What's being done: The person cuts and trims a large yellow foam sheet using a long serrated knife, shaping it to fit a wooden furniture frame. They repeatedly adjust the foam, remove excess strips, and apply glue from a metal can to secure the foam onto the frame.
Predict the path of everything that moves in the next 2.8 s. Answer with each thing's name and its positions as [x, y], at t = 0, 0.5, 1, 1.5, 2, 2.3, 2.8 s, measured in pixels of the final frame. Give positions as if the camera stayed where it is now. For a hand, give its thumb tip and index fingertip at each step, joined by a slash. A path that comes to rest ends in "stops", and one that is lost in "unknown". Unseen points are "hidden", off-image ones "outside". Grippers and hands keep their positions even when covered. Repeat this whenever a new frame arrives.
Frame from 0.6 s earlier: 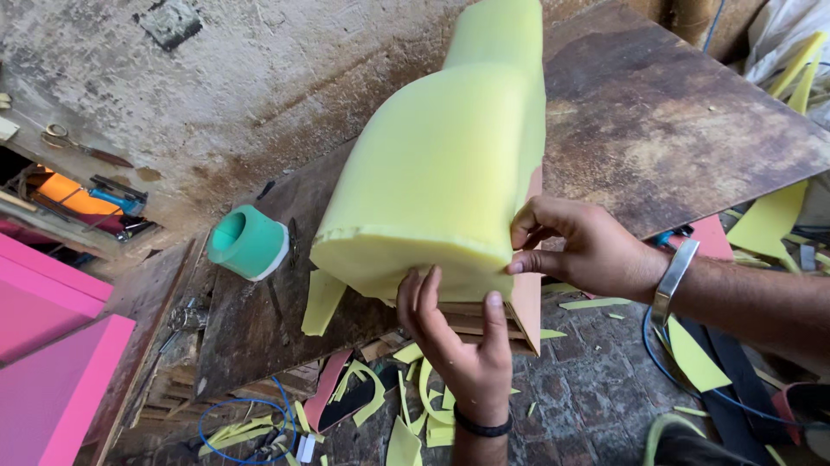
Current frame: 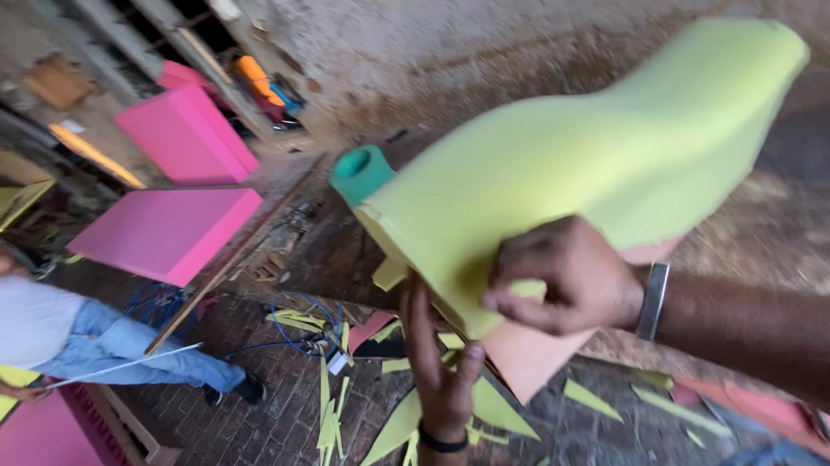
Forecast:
left hand: [473, 339]/[419, 280] [428, 257]/[391, 215] [437, 253]/[405, 205] [430, 246]/[405, 202] [427, 250]/[399, 206] [438, 258]/[407, 211] [446, 264]/[396, 212]
right hand: [486, 298]/[492, 285] [440, 202]/[414, 195] [460, 199]/[426, 185] [462, 202]/[416, 189] stops

